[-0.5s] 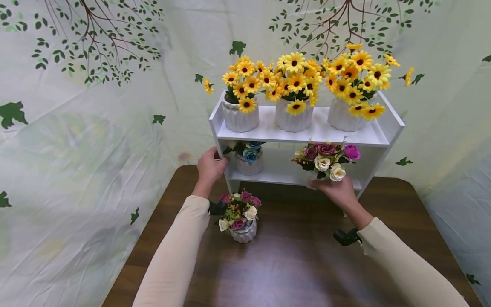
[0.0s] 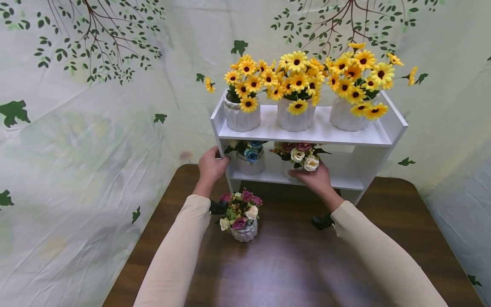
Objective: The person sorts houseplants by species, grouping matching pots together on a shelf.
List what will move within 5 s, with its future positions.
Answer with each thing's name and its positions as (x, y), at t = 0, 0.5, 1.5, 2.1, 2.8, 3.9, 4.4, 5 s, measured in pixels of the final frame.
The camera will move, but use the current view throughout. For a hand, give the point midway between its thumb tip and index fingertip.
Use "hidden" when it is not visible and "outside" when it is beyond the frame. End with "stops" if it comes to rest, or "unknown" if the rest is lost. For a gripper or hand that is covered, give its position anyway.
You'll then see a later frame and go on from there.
white pot of cream and purple roses: (302, 164) (290, 159) stops
white pot of mauve and cream roses: (242, 218) (242, 218) (242, 218) (242, 218) (242, 218) (245, 216) (287, 220) (343, 191)
right hand: (291, 164) (284, 158) (283, 161) (278, 202) (248, 221) (236, 223) (277, 227) (330, 196)

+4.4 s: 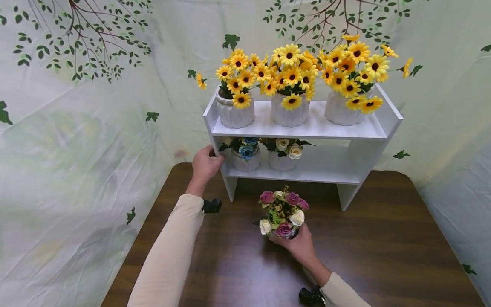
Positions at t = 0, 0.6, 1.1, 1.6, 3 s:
white pot of mauve and cream roses: (283, 217) (339, 187) (338, 165) (334, 160) (333, 158)
right hand: (273, 224) (326, 192) (330, 167) (326, 156) (342, 211)

